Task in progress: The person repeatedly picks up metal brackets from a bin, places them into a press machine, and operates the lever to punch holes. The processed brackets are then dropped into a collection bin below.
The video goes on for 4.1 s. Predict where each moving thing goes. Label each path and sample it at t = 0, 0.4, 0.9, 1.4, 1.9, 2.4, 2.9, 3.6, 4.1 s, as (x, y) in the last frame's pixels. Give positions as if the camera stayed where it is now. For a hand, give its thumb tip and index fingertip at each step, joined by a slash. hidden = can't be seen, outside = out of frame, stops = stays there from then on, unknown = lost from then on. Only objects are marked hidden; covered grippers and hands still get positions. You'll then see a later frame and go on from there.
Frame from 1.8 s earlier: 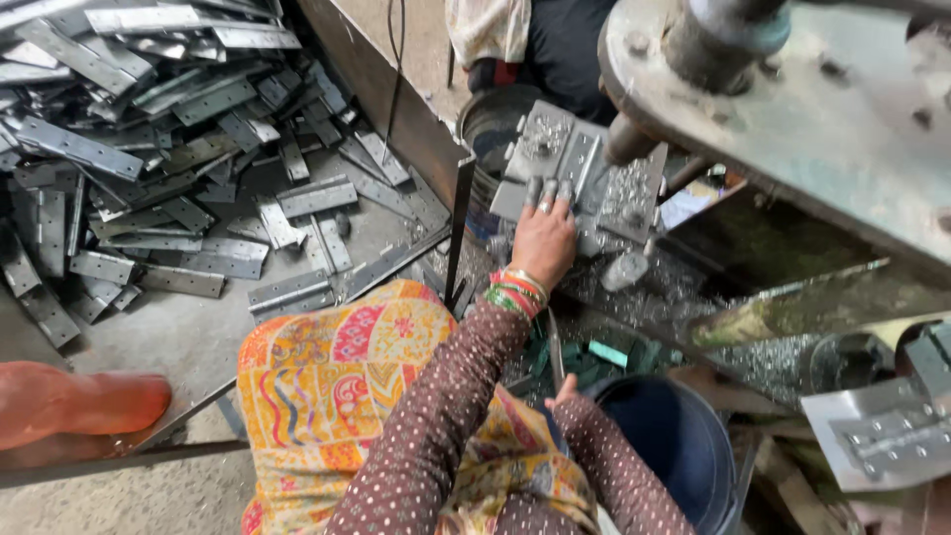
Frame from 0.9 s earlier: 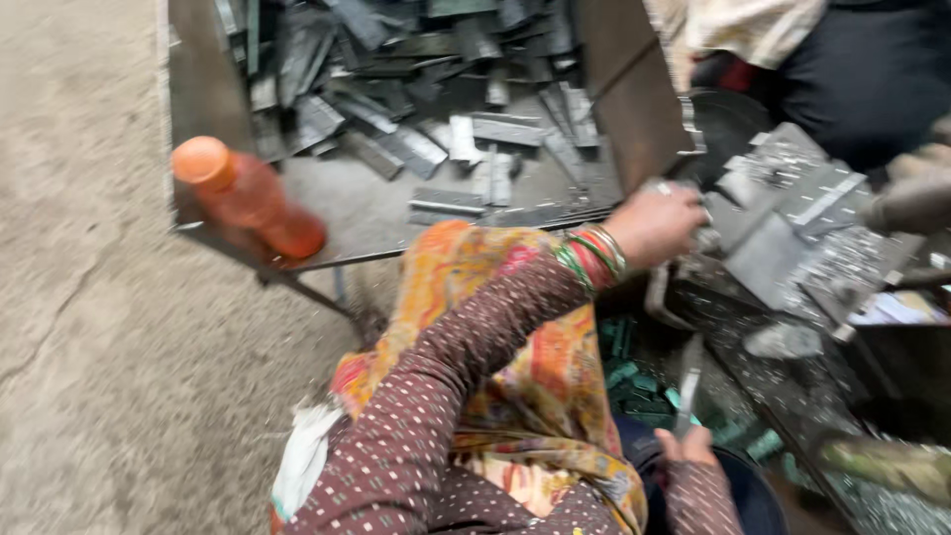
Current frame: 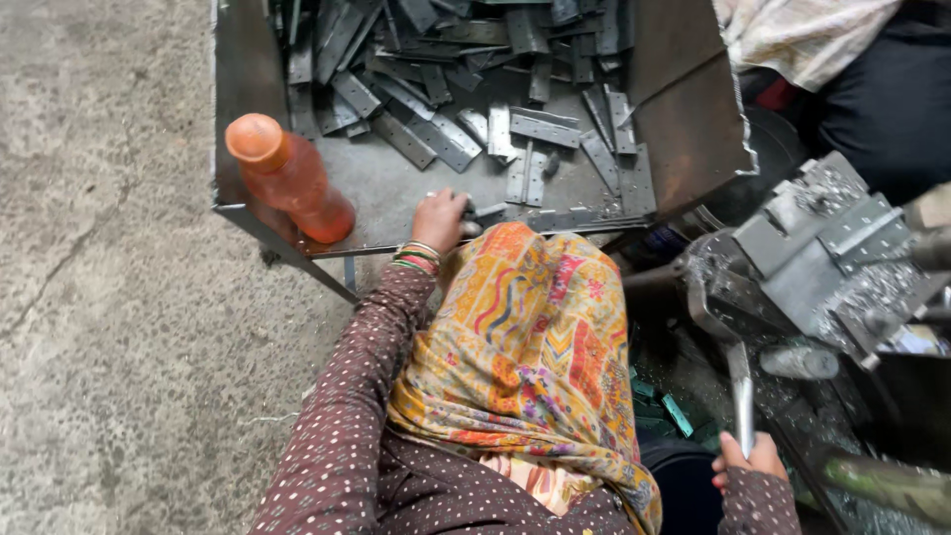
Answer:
metal press lever: (740, 389) (739, 400) (730, 408) (672, 399) (684, 398) (732, 418) (679, 406) (670, 400) (667, 400)
steel hinge bracket: (481, 215) (613, 153) (825, 306) (846, 290) (861, 272) (873, 296) (875, 268) (884, 272) (888, 251)
left hand: (460, 216)/(461, 204) (596, 168)/(590, 145) (796, 348)/(789, 317) (802, 316)/(799, 303) (808, 311)/(803, 300) (802, 372)/(807, 341) (818, 306)/(811, 299) (819, 309)/(815, 302) (829, 283)/(824, 278)
right hand: (722, 437)/(734, 444) (722, 449)/(730, 458) (714, 449)/(725, 456) (635, 439)/(644, 449) (657, 443)/(669, 454) (709, 459)/(725, 473) (653, 444)/(680, 449) (633, 436)/(656, 440) (638, 435)/(656, 446)

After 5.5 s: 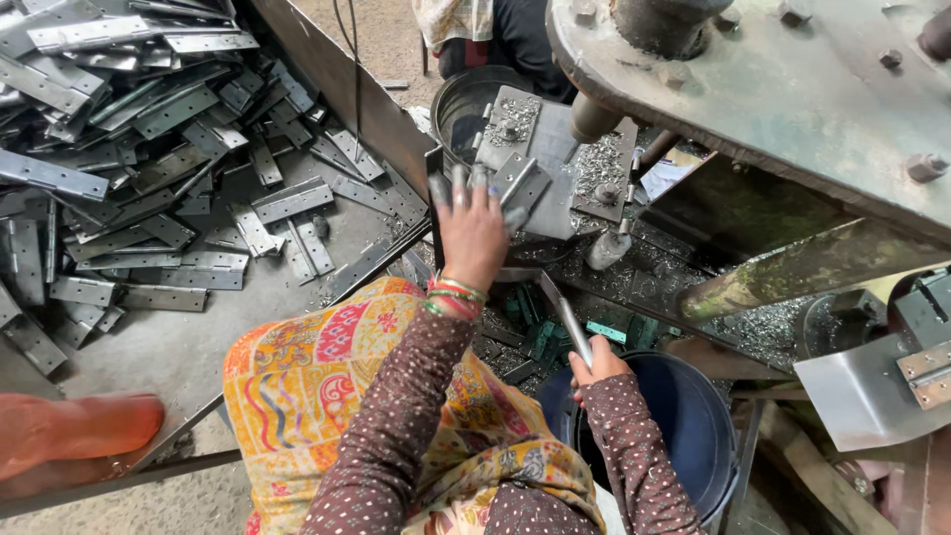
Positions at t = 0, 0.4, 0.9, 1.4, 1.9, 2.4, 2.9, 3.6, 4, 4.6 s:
metal press lever: (565, 312) (555, 315) (552, 334) (543, 343) (539, 336) (553, 326) (566, 317) (590, 296) (561, 295) (563, 307)
steel hinge bracket: (516, 187) (540, 190) (541, 193) (546, 179) (549, 153) (550, 140) (555, 127) stops
steel hinge bracket: (293, 199) (293, 199) (293, 199) (293, 199) (293, 199) (293, 199) (293, 199) (282, 183) (270, 175) (499, 172)
left hand: (525, 214)/(497, 194) (530, 224)/(525, 211) (526, 225)/(523, 212) (533, 222)/(526, 208) (537, 201)/(532, 192) (533, 189)/(531, 183) (475, 205)/(473, 191) (268, 196)/(274, 188) (276, 190)/(255, 173) (512, 229)/(506, 179)
right hand: (570, 356)/(582, 356) (567, 361)/(576, 369) (561, 383)/(581, 378) (533, 380)/(558, 365) (537, 387)/(561, 378) (563, 386)/(589, 375) (572, 377)/(594, 374) (600, 344)/(621, 340) (575, 340)/(598, 347) (573, 348)/(597, 341)

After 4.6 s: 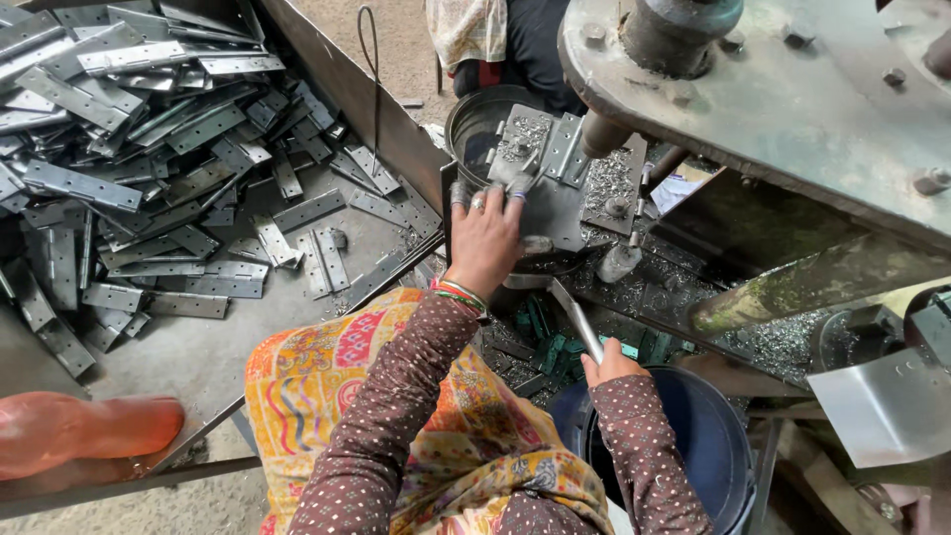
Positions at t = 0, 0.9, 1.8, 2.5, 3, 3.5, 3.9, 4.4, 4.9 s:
metal press lever: (575, 317) (574, 318) (549, 347) (550, 335) (551, 346) (560, 347) (569, 337) (577, 331) (575, 322)
steel hinge bracket: (514, 181) (554, 199) (550, 197) (553, 171) (563, 167) (561, 155) (564, 158) (557, 253) (526, 188)
left hand: (526, 237)/(520, 189) (544, 240)/(538, 229) (539, 246)/(532, 233) (545, 224)/(535, 216) (550, 214)/(547, 208) (548, 201)/(545, 200) (546, 210)/(545, 211) (564, 263)/(566, 251) (537, 220)/(514, 192)
right hand: (585, 358)/(609, 351) (585, 359)/(611, 358) (548, 393)/(570, 390) (541, 399)/(563, 394) (548, 394)/(569, 390) (564, 394)/(585, 393) (574, 389)/(596, 390) (581, 369)/(604, 369) (577, 365)/(595, 370)

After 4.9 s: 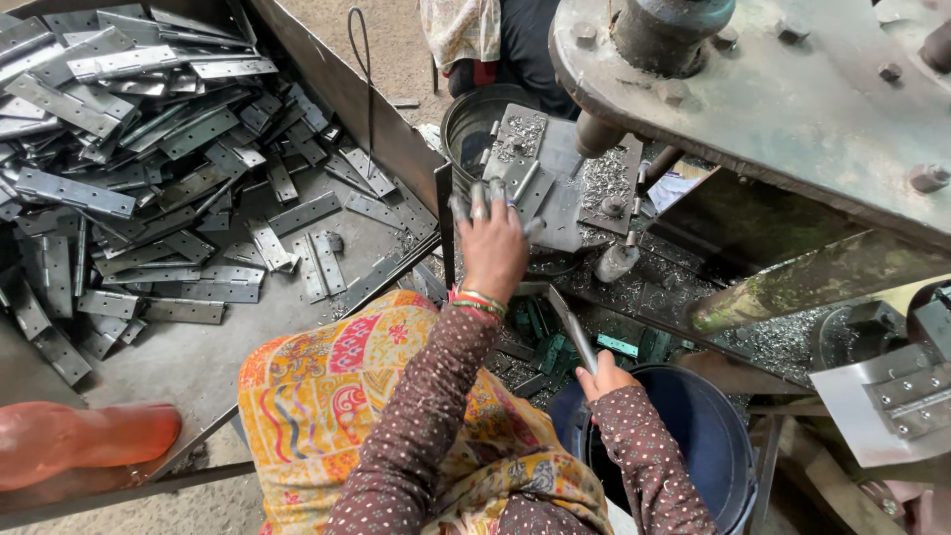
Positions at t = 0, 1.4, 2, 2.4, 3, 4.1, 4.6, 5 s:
metal press lever: (572, 325) (553, 352) (553, 350) (552, 349) (593, 306) (569, 314) (575, 319) (559, 345)
steel hinge bracket: (522, 190) (551, 192) (559, 168) (564, 152) (564, 140) stops
steel hinge bracket: (269, 247) (269, 247) (269, 247) (269, 247) (238, 249) (436, 201) (559, 207) (557, 210)
left hand: (532, 223)/(508, 196) (540, 242)/(532, 230) (541, 226)/(538, 216) (543, 207)/(540, 204) (288, 224)/(287, 223) (431, 206)/(424, 190) (553, 245)/(542, 233) (549, 244)/(542, 235)
right hand: (575, 370)/(593, 374) (555, 405)/(579, 395) (552, 400)/(577, 389) (548, 400)/(571, 387) (610, 351)/(630, 353) (584, 353)/(609, 358) (586, 362)/(610, 360) (564, 393)/(583, 388)

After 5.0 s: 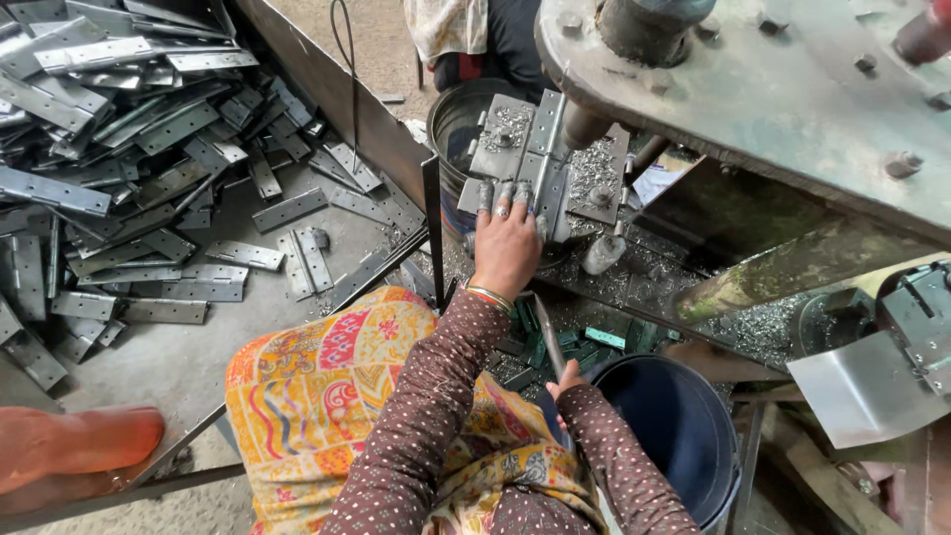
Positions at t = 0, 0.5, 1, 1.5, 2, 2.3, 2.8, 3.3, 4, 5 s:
metal press lever: (547, 334) (537, 338) (548, 333) (558, 319) (547, 338) (541, 338) (561, 323) (566, 323) (553, 321) (542, 341)
steel hinge bracket: (541, 193) (538, 192) (538, 171) (546, 162) (547, 159) (547, 134) (539, 202) (499, 229) (541, 191) (541, 179)
left hand: (534, 231)/(527, 222) (531, 232)/(525, 220) (534, 210)/(527, 200) (530, 216)/(529, 207) (530, 210)/(528, 204) (533, 182)/(531, 179) (530, 258)/(528, 239) (580, 206)/(570, 209) (531, 230)/(526, 215) (525, 223)/(521, 211)
right hand: (551, 382)/(571, 377) (536, 378)/(555, 367) (551, 385)/(573, 374) (569, 380)/(594, 371) (550, 391)/(574, 379) (541, 387)/(564, 379) (571, 369)/(593, 363) (574, 364)/(594, 356) (562, 374)/(583, 368) (539, 397)/(562, 385)

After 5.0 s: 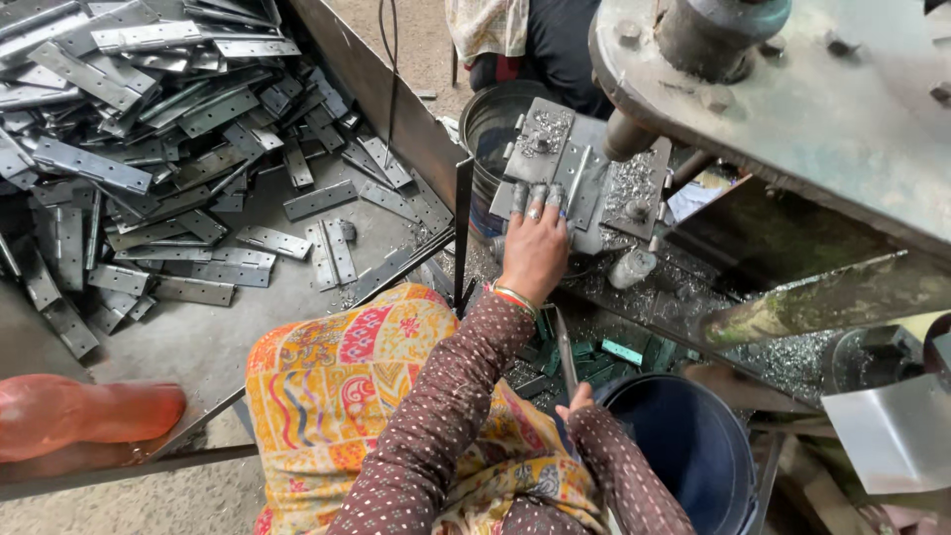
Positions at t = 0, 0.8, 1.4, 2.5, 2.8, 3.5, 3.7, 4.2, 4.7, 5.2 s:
metal press lever: (565, 348) (588, 331) (582, 333) (584, 312) (586, 322) (586, 327) (575, 335) (590, 328) (569, 346) (561, 339)
steel hinge bracket: (580, 184) (594, 154) (593, 138) (593, 138) (593, 138) (593, 138) (593, 138) (593, 138) hidden hidden
steel hinge bracket: (331, 254) (331, 254) (331, 254) (315, 276) (338, 247) (580, 211) (577, 201) (581, 196) (578, 183) (585, 162)
left hand: (562, 230)/(559, 216) (571, 209)/(569, 204) (474, 217)/(473, 207) (292, 251)/(286, 232) (315, 241)/(319, 215) (585, 245)/(568, 227) (567, 232)/(562, 217) (566, 242)/(564, 227) (562, 234)/(562, 219) (566, 219)/(565, 211)
right hand: (558, 404)/(582, 394) (595, 403)/(622, 389) (582, 395)/(601, 389) (590, 360)/(607, 359) (591, 368)/(613, 370) (592, 372)/(615, 368) (574, 385)/(594, 382) (597, 384)/(623, 379) (563, 401)/(583, 395) (550, 398)/(574, 393)

